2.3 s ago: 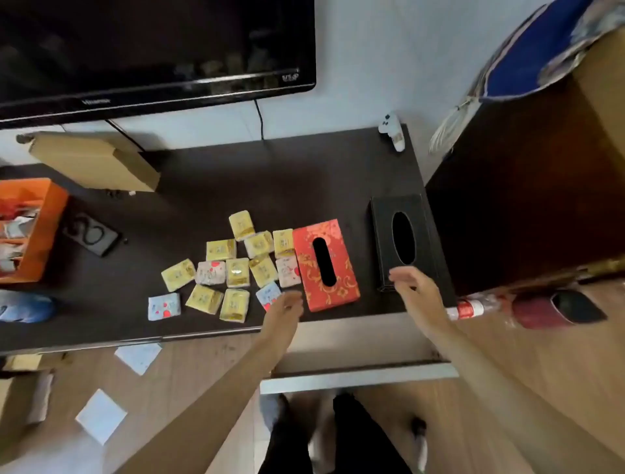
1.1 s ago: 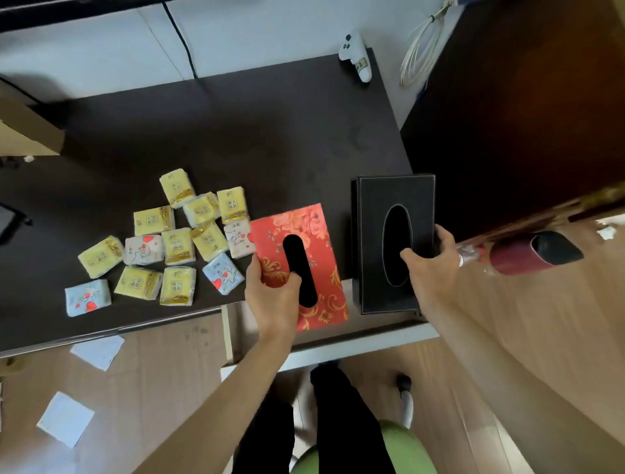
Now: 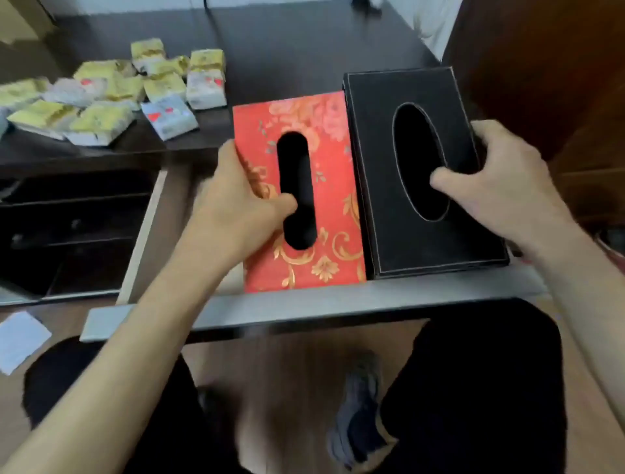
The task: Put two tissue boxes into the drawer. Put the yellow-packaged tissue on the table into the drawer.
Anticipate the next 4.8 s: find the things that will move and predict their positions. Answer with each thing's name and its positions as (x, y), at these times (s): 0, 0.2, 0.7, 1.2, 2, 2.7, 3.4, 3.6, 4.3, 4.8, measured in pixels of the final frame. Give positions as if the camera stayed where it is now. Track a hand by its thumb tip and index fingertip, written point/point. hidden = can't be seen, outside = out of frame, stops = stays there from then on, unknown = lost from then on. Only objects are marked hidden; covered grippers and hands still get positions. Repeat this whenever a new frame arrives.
red floral tissue box: (298, 191) (306, 228) (316, 269) (315, 278) (333, 278) (337, 228) stops
black leather tissue box: (422, 168) (428, 202) (416, 251) (421, 265) (434, 261) (426, 223) stops
yellow tissue pack: (101, 124) (101, 124) (101, 124) (101, 124) (101, 124) (101, 124) (101, 124) (123, 123) (148, 107) (261, 134)
yellow tissue pack: (207, 62) (207, 62) (207, 62) (207, 62) (207, 62) (207, 62) (207, 62) (202, 58) (268, 96) (300, 115)
left hand: (292, 207)/(267, 161) (299, 234)/(272, 202) (311, 260)/(282, 221) (323, 227)/(326, 209) (345, 226)/(341, 205) (233, 148)/(238, 152) (108, 119)/(112, 121) (124, 128)/(119, 117) (155, 103)/(132, 79) (259, 76)/(241, 104)
right hand: (424, 177)/(440, 143) (432, 204)/(448, 175) (418, 248)/(447, 227) (405, 224)/(390, 167) (423, 232)/(412, 185) (315, 138)/(299, 140) (186, 54)/(204, 43) (181, 66)/(215, 49) (253, 98)/(257, 49) (290, 123)/(297, 84)

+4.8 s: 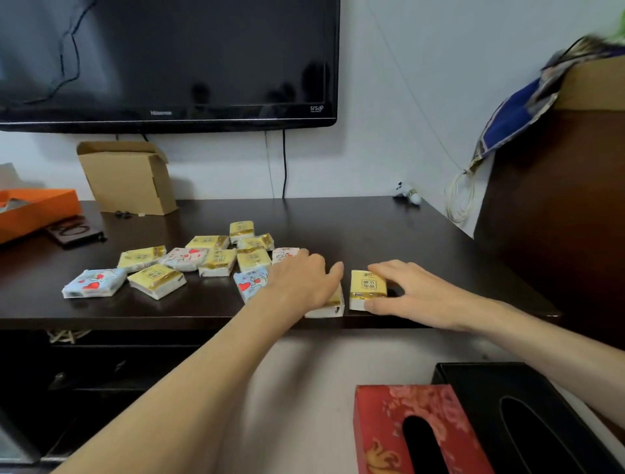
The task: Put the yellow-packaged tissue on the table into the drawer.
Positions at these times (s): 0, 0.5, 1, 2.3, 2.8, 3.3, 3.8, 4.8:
yellow tissue pack: (329, 302) (325, 303) (288, 402) (285, 415) stops
yellow tissue pack: (367, 288) (366, 291) (330, 368) (324, 410) (324, 405) stops
yellow tissue pack: (218, 261) (218, 261) (218, 261) (218, 261) (218, 261) (225, 261) (250, 244) (329, 290)
yellow tissue pack: (253, 259) (253, 259) (253, 259) (253, 259) (253, 259) (251, 260) (315, 237) (371, 284)
left hand: (338, 260)/(317, 278) (323, 313)/(332, 283) (281, 404)/(294, 391) (285, 439)/(299, 369) (214, 272)/(218, 240) (224, 277)/(237, 233) (260, 264)/(256, 228) (331, 309)/(336, 268)
right hand: (364, 301)/(367, 264) (363, 314)/(363, 263) (323, 399)/(327, 355) (317, 420)/(311, 393) (270, 257)/(255, 250) (261, 273)/(243, 246) (300, 251)/(311, 236) (378, 305)/(364, 262)

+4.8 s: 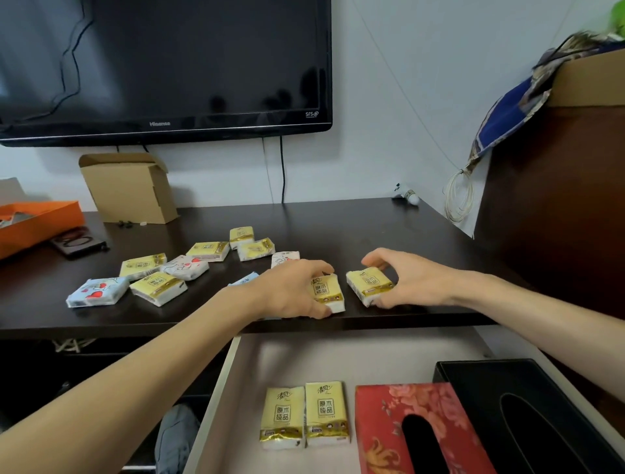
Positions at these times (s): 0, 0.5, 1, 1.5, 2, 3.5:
yellow tissue pack: (327, 291) (282, 389) outside outside (304, 470) hidden
yellow tissue pack: (369, 284) (326, 375) (325, 467) outside outside hidden
left hand: (330, 310)/(334, 270) (283, 431)/(298, 353) outside/(283, 460) outside/(287, 433) outside/(289, 440) (166, 294)/(158, 285)
right hand: (376, 305)/(362, 263) (320, 416)/(313, 356) outside/(311, 436) outside/(307, 420) outside/(336, 432) (218, 254)/(208, 243)

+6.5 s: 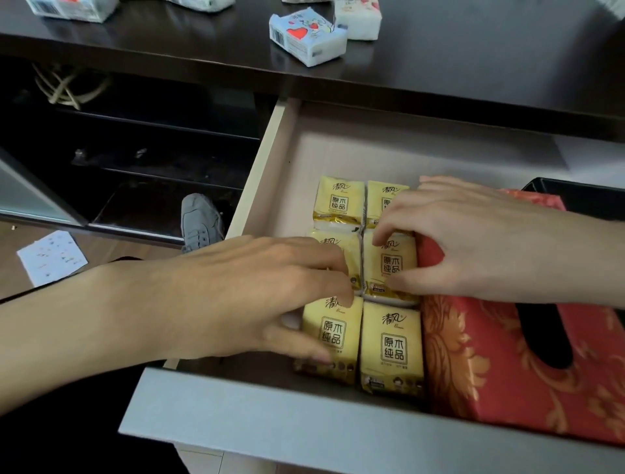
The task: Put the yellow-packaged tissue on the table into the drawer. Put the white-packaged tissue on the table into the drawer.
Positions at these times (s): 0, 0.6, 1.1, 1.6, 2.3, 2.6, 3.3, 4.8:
yellow tissue pack: (385, 200) (388, 209) (385, 213) (386, 214) (390, 209) stops
yellow tissue pack: (339, 256) (332, 263) (325, 269) (329, 271) (334, 258) stops
pale blue cartoon tissue pack: (308, 36) (308, 36) (308, 36) (308, 36) (308, 36) (305, 36) (161, 18) (255, 48)
pale blue cartoon tissue pack: (73, 8) (73, 8) (73, 8) (73, 8) (73, 8) (73, 8) (73, 8) (187, 37)
white cartoon tissue pack: (203, 4) (203, 4) (203, 4) (203, 4) (203, 4) (203, 4) outside outside

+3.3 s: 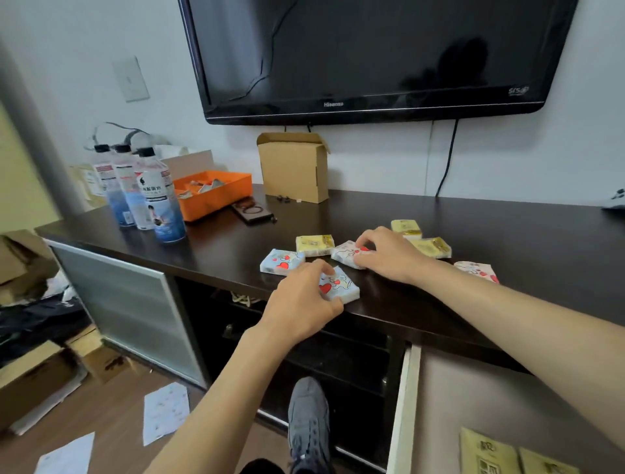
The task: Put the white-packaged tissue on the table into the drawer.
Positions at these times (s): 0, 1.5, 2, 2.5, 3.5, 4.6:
pale blue cartoon tissue pack: (338, 284) (407, 315) (555, 425) outside outside outside
pale blue cartoon tissue pack: (282, 262) (358, 303) (451, 395) outside outside outside
white cartoon tissue pack: (350, 254) (375, 259) (375, 259) (375, 259) (375, 259) (411, 296)
white cartoon tissue pack: (477, 273) (477, 273) (477, 273) (477, 273) (471, 278) (459, 294)
left hand: (343, 300)/(335, 270) (368, 323)/(359, 293) (459, 434)/(456, 370) outside/(523, 453) (423, 306)/(425, 282) (436, 306)/(409, 283)
right hand: (355, 255)/(355, 248) (405, 339)/(408, 313) (547, 471)/(535, 393) outside/(530, 441) (494, 305)/(486, 285) (459, 313)/(474, 286)

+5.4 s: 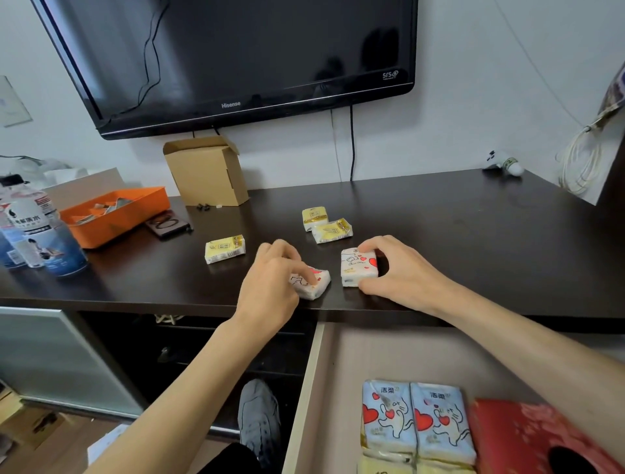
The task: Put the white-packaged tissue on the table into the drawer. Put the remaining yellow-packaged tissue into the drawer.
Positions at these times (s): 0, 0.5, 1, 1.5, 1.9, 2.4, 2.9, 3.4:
white cartoon tissue pack: (311, 281) (315, 276) (314, 283) (386, 451) outside outside (395, 473) hidden
white cartoon tissue pack: (358, 266) (361, 267) (367, 275) (462, 441) outside outside outside hidden
yellow tissue pack: (225, 248) (225, 248) (225, 248) (225, 248) (225, 248) (225, 248) (225, 248) (245, 238)
left hand: (284, 285)/(314, 279) (319, 293)/(315, 257) (316, 308)/(314, 273) outside/(400, 429) outside/(411, 462) outside/(404, 447) (261, 264)/(256, 245) (253, 242)/(244, 246)
right hand: (360, 284)/(359, 249) (368, 285)/(354, 258) (359, 306)/(370, 270) outside/(432, 422) outside outside/(433, 467) (332, 256)/(327, 243) (302, 221)/(317, 208)

